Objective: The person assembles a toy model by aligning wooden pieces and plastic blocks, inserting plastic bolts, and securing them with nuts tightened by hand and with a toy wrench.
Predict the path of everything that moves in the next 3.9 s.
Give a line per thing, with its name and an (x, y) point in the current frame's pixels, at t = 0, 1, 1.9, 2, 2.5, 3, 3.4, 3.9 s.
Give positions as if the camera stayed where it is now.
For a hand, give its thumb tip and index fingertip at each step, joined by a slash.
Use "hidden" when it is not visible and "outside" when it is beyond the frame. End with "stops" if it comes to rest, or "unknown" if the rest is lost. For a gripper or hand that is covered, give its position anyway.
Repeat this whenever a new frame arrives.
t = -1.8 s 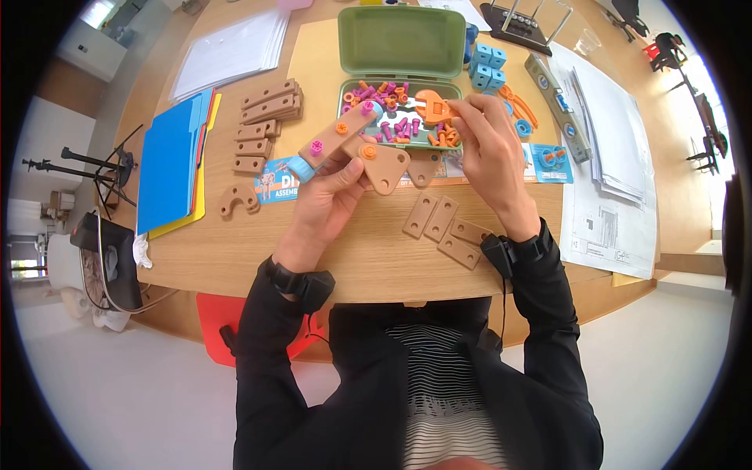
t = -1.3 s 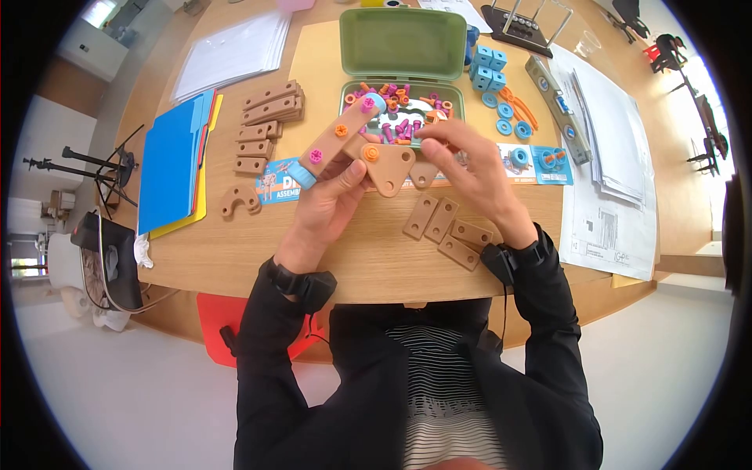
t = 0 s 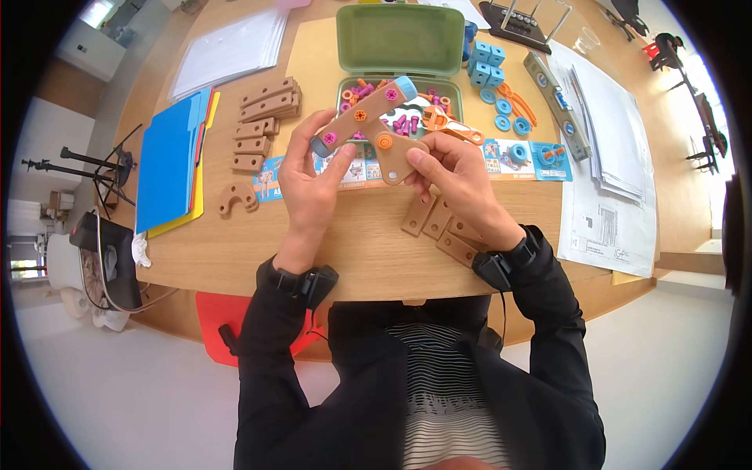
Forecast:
wooden toy assembly with blue blocks and triangle plate: (370, 127) (365, 132) (361, 135) (361, 135) (361, 136) (365, 140) (371, 179) (367, 186)
left hand: (351, 148)/(330, 111) (350, 148)/(332, 123) (347, 148)/(327, 128) (348, 149)/(327, 127) (347, 149)/(326, 128) (351, 151)/(331, 130) (355, 185)/(343, 160) (355, 192)/(345, 166)
right hand: (411, 152)/(406, 161) (405, 155)/(398, 163) (402, 159)/(397, 169) (401, 158)/(395, 169) (401, 159)/(396, 170) (422, 140)/(417, 151) (437, 163)/(444, 166) (458, 216)/(452, 192)

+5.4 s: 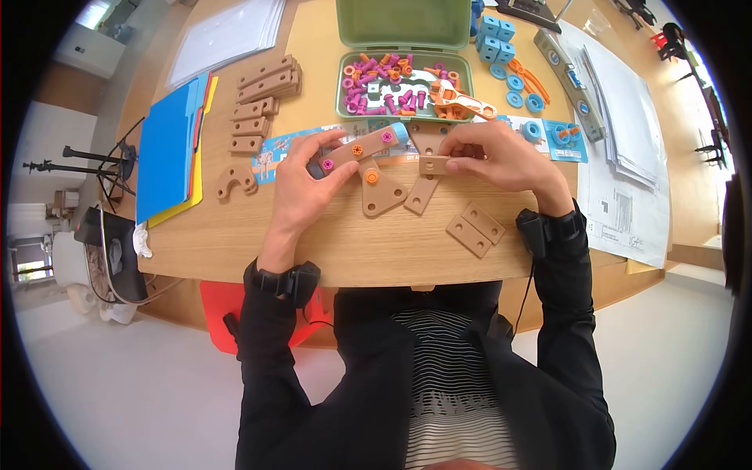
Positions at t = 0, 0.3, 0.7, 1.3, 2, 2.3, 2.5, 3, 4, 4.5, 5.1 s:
wooden toy assembly with blue blocks and triangle plate: (364, 163) (356, 164) (340, 170) (354, 166) (366, 177) (366, 175) (367, 174) (362, 170) (357, 172) stops
short two-hole wooden plank: (439, 166) (432, 170) (429, 182) (443, 176) (428, 181) (426, 176) (424, 173) (425, 173) (421, 176) (419, 179) (421, 172)
left hand: (354, 169)/(342, 136) (345, 167)/(336, 138) (331, 177)/(318, 148) (369, 203)/(386, 169) (355, 191)/(386, 160) (355, 191)/(385, 162) (359, 196)/(390, 160) (396, 176)/(403, 150) (388, 170)/(410, 143) stops
right hand: (451, 167)/(449, 155) (443, 172)/(439, 161) (433, 184)/(426, 165) (447, 184)/(447, 172) (427, 170)/(425, 163) (423, 169)/(420, 166) (424, 164)/(421, 165) (424, 160)/(420, 164) (420, 163)/(414, 168) (408, 173)/(403, 174) (405, 174)/(400, 171)

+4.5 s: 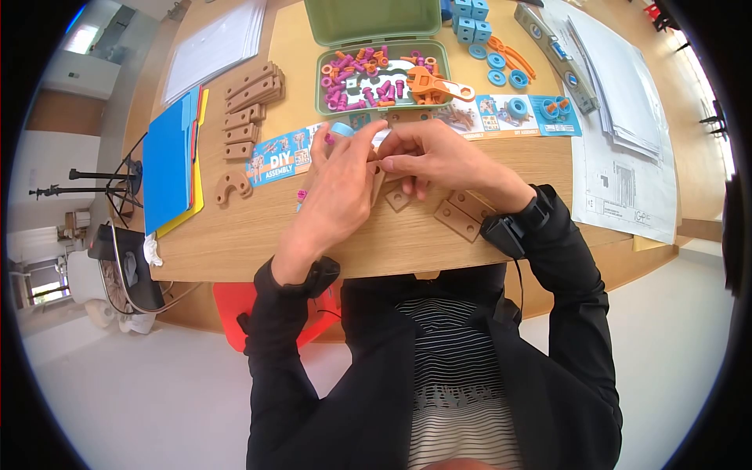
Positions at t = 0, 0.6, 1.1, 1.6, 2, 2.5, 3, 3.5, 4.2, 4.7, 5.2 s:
wooden toy assembly with blue blocks and triangle plate: (336, 168) (335, 169) (333, 170) (328, 174) (320, 157) (310, 143) (302, 141) (308, 140) (309, 145) (309, 146) (293, 132)
short two-hole wooden plank: (396, 167) (397, 161) (394, 158) (395, 155) (394, 148) (387, 145) (378, 145) (379, 145) (380, 148) (380, 146) (362, 136)
left hand: (369, 163)/(385, 124) (366, 164)/(383, 127) (366, 168)/(377, 129) (379, 215)/(363, 234) (356, 170)/(370, 163) (347, 153)/(354, 143) (337, 150)/(343, 140) (344, 153)/(351, 141) (348, 159)/(354, 147) (351, 156)/(358, 144) (335, 141)/(333, 140)
right hand: (386, 163)/(384, 164) (383, 164)/(380, 162) (377, 165)/(378, 163) (377, 157)/(379, 158) (377, 149)/(375, 146) (377, 145)/(368, 135) (374, 146)/(365, 133) (371, 147)/(361, 134) (366, 149)/(363, 142) (366, 147)/(364, 144) (439, 80)/(438, 66)

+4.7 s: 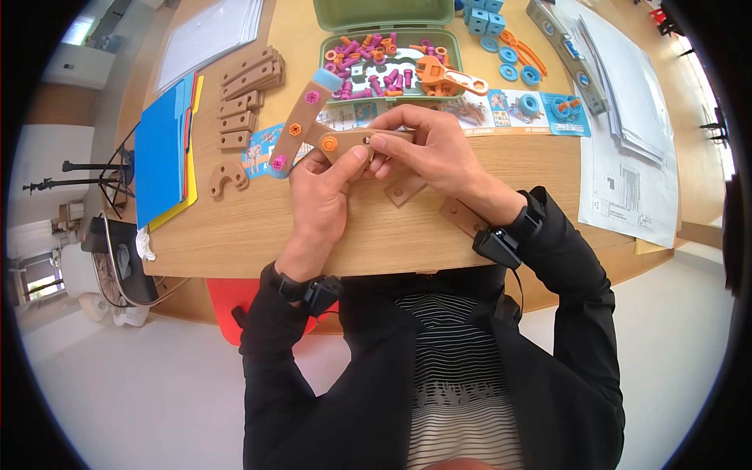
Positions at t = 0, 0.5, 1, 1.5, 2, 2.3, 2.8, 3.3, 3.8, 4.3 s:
wooden toy assembly with blue blocks and triangle plate: (313, 136) (295, 121) (296, 119) (297, 120) (299, 119) (300, 118) (298, 119) (302, 117) stops
orange toy wrench: (450, 75) (450, 75) (444, 71) (425, 60) (404, 50) (427, 58) stops
short two-hole wooden plank: (389, 139) (369, 127) (368, 125) (370, 127) (372, 130) (372, 129) (378, 131) (385, 134) (385, 133) (378, 133)
purple plastic bolt: hidden hidden hidden hidden hidden (406, 77) (370, 113) (362, 124) (354, 134) (358, 132)
left hand: (358, 148)/(365, 136) (340, 132)/(338, 130) (339, 133)/(339, 129) (340, 132)/(341, 132) (343, 135)/(344, 133) (344, 133)/(344, 133) (344, 137)/(345, 128) (346, 143)/(350, 129) (345, 142)/(350, 129) (352, 138)/(354, 126)
right hand: (375, 139)/(371, 135) (455, 72)/(454, 57) (452, 77)/(454, 65) (439, 65)/(432, 54) (420, 74)/(404, 65) (416, 73)/(408, 68) (383, 113)/(371, 108) (377, 122)/(362, 114) (376, 112)/(360, 105) (369, 127)/(359, 106)

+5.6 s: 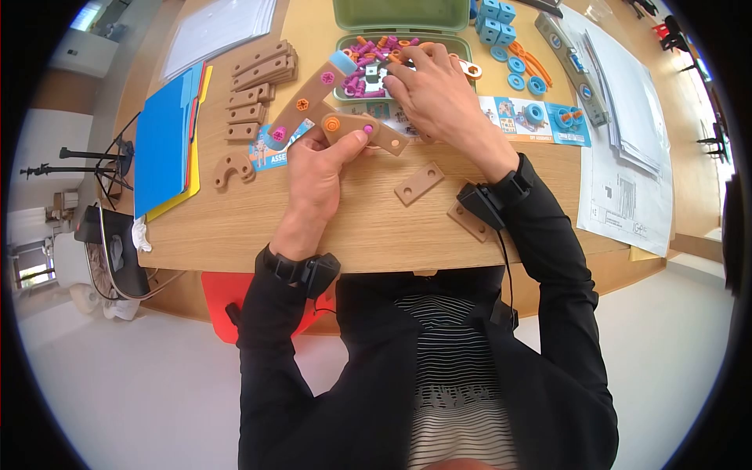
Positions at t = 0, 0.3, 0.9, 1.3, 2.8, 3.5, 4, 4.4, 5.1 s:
right hand: (394, 82)/(396, 68) (403, 75)/(391, 62) (382, 130)/(377, 115) (419, 81)/(419, 72) (387, 114)/(377, 103) (373, 134)/(365, 122) (378, 125)/(372, 109) (378, 131)/(372, 115) (407, 92)/(408, 78)

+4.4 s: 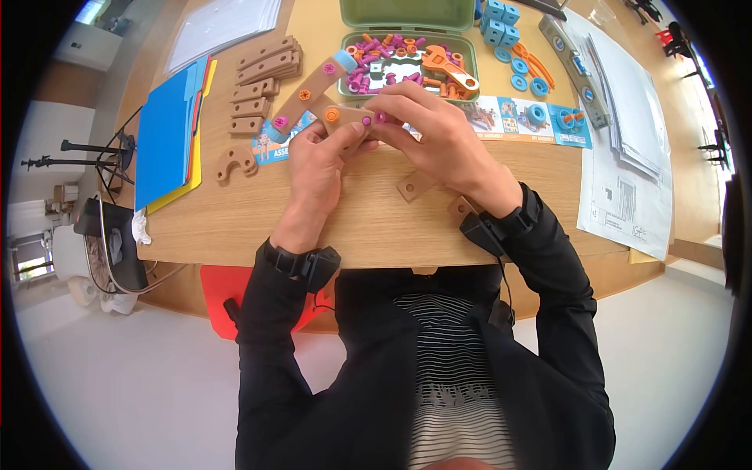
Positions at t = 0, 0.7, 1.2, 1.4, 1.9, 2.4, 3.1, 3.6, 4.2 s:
short two-hole wooden plank: (381, 130) (388, 132) (389, 129) (388, 128) (389, 128) (381, 120) (381, 114) (381, 113) (392, 84)
purple plastic bolt: (365, 120) (367, 121) (368, 121) (367, 120) (366, 120) (356, 114) (357, 109) (370, 116) (385, 125)
left hand: (357, 123)/(360, 116) (359, 122)/(359, 117) (359, 124)/(361, 118) (356, 123)/(359, 116) (358, 125)/(360, 116) (346, 121)/(349, 114) (343, 115)/(345, 106) (345, 118)/(349, 113) (340, 116)/(343, 110)
right hand: (382, 126)/(376, 110) (412, 89)/(413, 75) (423, 88)/(425, 82) (427, 90)/(427, 86) (429, 92)/(430, 85) (383, 131)/(382, 104) (382, 126)/(388, 106) (385, 124)/(390, 105) (402, 102)/(410, 85)

